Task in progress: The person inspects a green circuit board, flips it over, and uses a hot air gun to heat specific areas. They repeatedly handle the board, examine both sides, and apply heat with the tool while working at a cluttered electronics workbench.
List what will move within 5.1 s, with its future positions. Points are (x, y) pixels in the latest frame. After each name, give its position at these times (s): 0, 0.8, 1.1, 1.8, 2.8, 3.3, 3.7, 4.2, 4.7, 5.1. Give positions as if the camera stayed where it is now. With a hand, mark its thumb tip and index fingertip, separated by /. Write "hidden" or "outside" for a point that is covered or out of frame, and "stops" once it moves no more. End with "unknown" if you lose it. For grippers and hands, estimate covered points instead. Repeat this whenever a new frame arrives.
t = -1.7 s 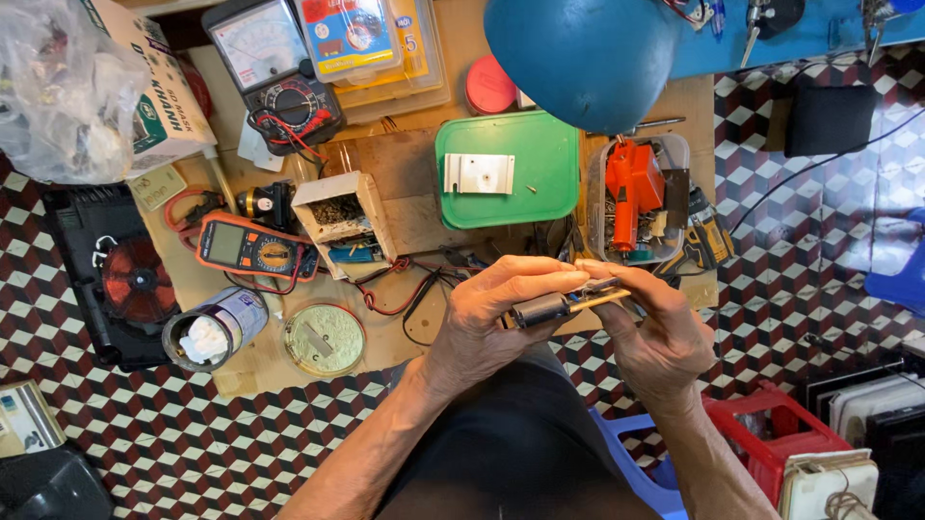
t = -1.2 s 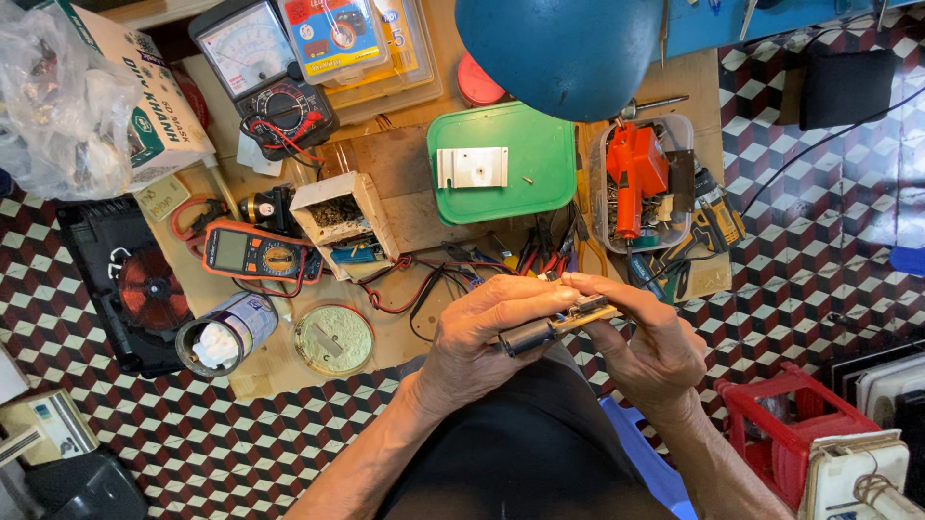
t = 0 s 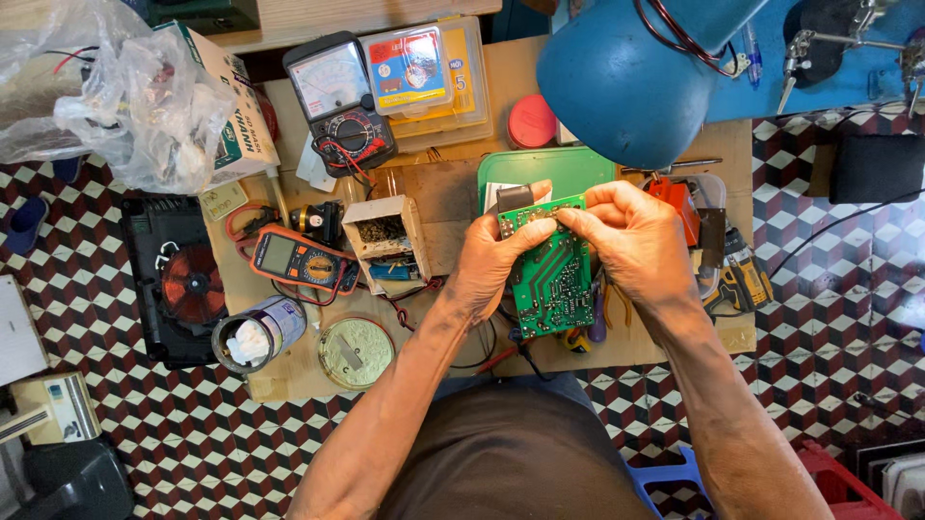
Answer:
green circuit board: (549, 267) (554, 265) (554, 265) (552, 263) (554, 263) (558, 265) (556, 266) (557, 265) (563, 262) (573, 272)
left hand: (546, 227)/(547, 188) (543, 212)/(548, 186) (546, 208)/(548, 187) (549, 210)/(548, 183) (551, 214)/(551, 186) (548, 214)/(553, 186) (550, 214)/(550, 183) (550, 217)/(554, 185) (542, 214)/(550, 193) (581, 256)/(572, 221)
right hand: (567, 215)/(572, 206) (568, 203)/(575, 202) (567, 201)/(573, 201) (571, 208)/(572, 199) (575, 212)/(580, 198) (579, 210)/(581, 200) (576, 210)/(579, 200) (581, 210)/(584, 200) (581, 255)/(579, 235) (588, 286)/(584, 265)

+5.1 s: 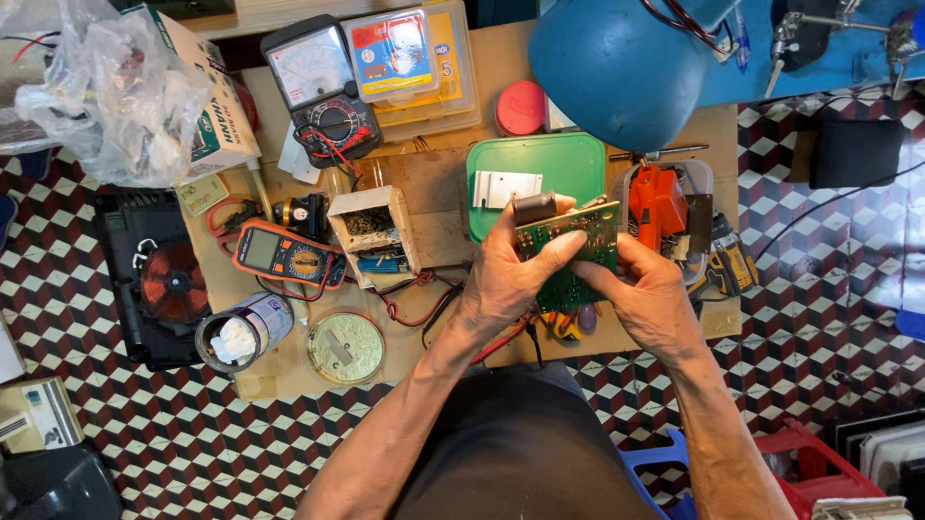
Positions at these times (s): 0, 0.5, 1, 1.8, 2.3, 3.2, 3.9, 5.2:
green circuit board: (568, 256) (601, 321) (599, 340) (590, 347) (580, 366) (574, 364) (574, 363) (555, 218)
left hand: (577, 239)/(567, 204) (620, 332)/(601, 296) (615, 361)/(610, 312) (608, 364)/(607, 320) (591, 379)/(596, 326) (589, 372)/(584, 341) (585, 370)/(580, 339) (520, 165)/(533, 151)
right hand: (582, 270)/(578, 248) (604, 315)/(599, 291) (607, 335)/(599, 310) (597, 343)/(588, 314) (588, 362)/(585, 323) (585, 355)/(579, 320) (586, 359)/(581, 322) (570, 214)/(564, 189)

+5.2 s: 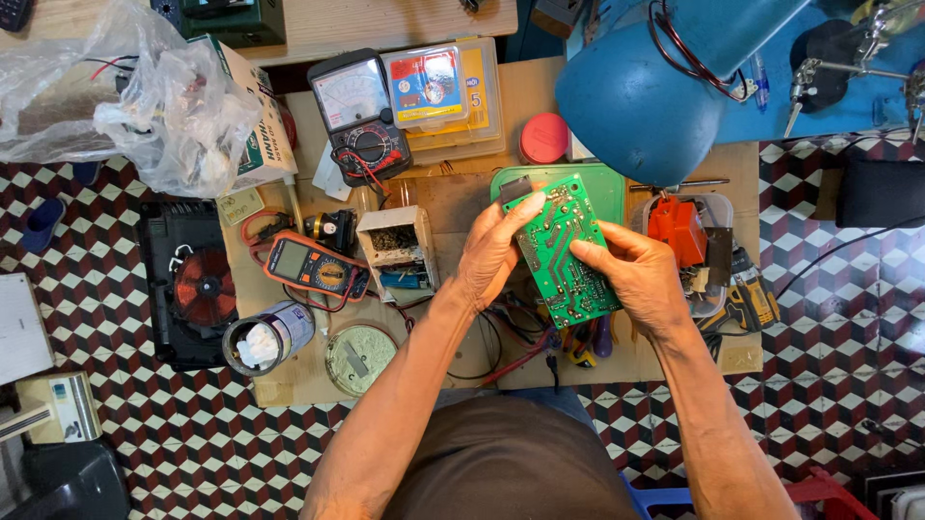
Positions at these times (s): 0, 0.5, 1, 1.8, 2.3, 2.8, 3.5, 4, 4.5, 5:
green circuit board: (565, 251) (568, 238) (571, 233) (591, 253) (593, 261) (587, 263) stops
left hand: (533, 202)/(546, 188) (543, 188)/(547, 175) (543, 187)/(546, 171) (568, 195)/(573, 174) (576, 205)/(569, 180) (572, 206)/(561, 187) (549, 199)/(558, 187) (557, 211)/(563, 191) (573, 231)/(588, 222) (565, 229)/(586, 224)
right hand: (580, 249)/(575, 224) (596, 232)/(590, 211) (621, 222)/(605, 222) (634, 253)/(629, 234) (638, 264)/(634, 245) (631, 263)/(626, 244) (630, 265)/(626, 247) stops

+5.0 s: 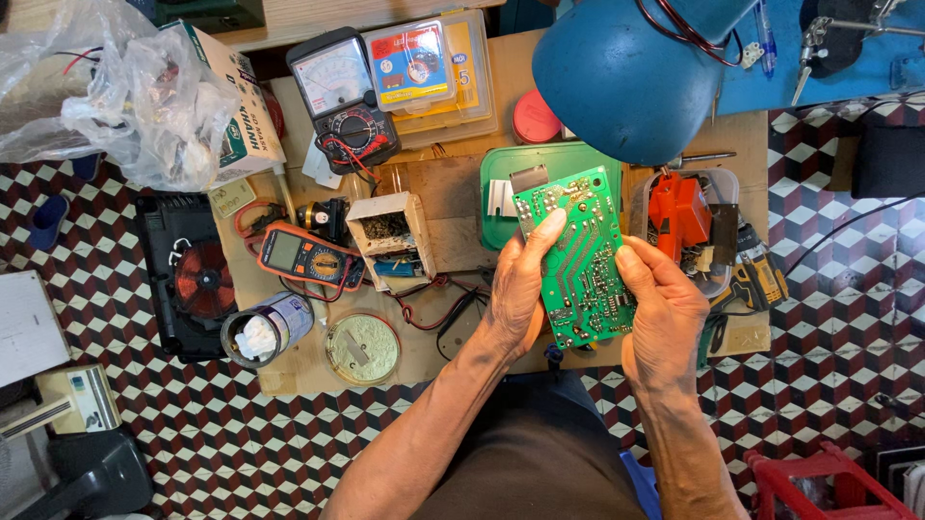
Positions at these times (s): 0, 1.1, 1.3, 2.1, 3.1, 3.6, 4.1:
green circuit board: (578, 257) (588, 266) (589, 266) (569, 256) (520, 286) (529, 284) (531, 285)
left hand: (556, 217)/(580, 210) (586, 240)/(592, 234) (592, 243)/(588, 221) (557, 207)/(563, 195) (490, 208)/(526, 218) (499, 208)/(535, 218) (500, 211)/(536, 216)
right hand: (627, 258)/(620, 238) (630, 260)/(620, 242) (627, 258)/(613, 239) (621, 257)/(616, 237) (541, 233)/(533, 210) (545, 215)/(532, 181) (546, 214)/(532, 180)

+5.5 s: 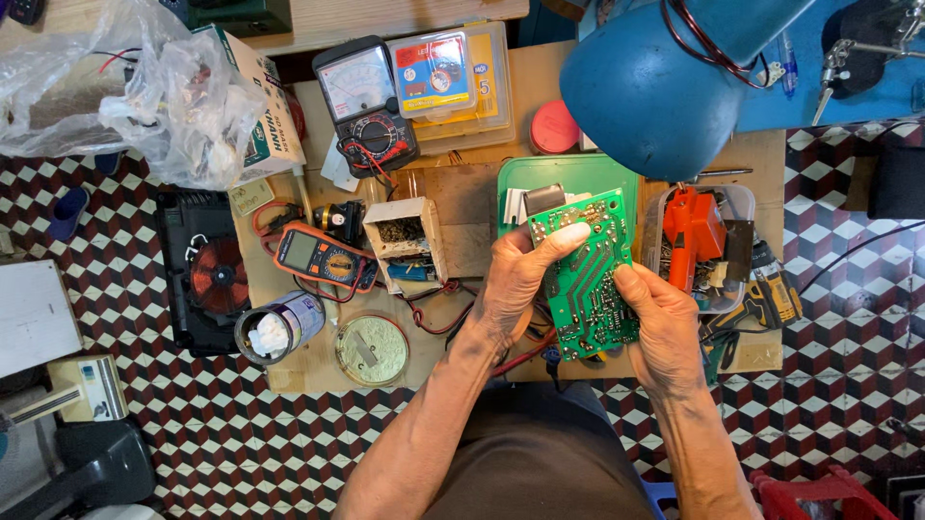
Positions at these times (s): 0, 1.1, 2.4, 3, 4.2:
green circuit board: (585, 274) (562, 275) (583, 286) (583, 289) (565, 270)
left hand: (577, 236)/(588, 219) (556, 234)/(565, 188) (593, 255)/(596, 213) (596, 257)/(600, 214) (562, 227)/(572, 197)
right hand: (626, 273)/(601, 264) (598, 278)/(581, 263) (615, 240)/(623, 214) (615, 243)/(623, 219) (579, 212)/(590, 205)

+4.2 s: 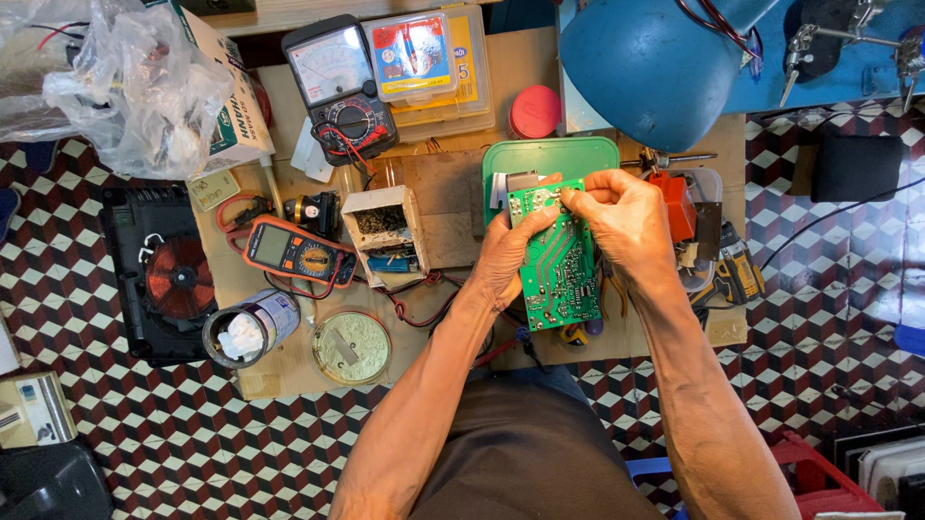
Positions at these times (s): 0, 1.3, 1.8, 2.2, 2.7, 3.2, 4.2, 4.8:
green circuit board: (555, 254) (542, 308) (463, 360) (408, 392) (359, 402) (312, 419) (450, 326) (504, 318)
left hand: (552, 211)/(558, 180) (531, 263)/(533, 222) (424, 343)/(410, 302) (356, 382)/(356, 354) (310, 395)/(313, 374) (263, 418)/(257, 387) (409, 287)/(412, 257) (470, 281)/(453, 233)
right hand: (567, 195)/(576, 188) outside/(917, 416) (683, 244)/(675, 256) (547, 293)/(541, 269) (451, 325)/(448, 289) (367, 322)/(372, 308) (689, 231)/(686, 196) outside

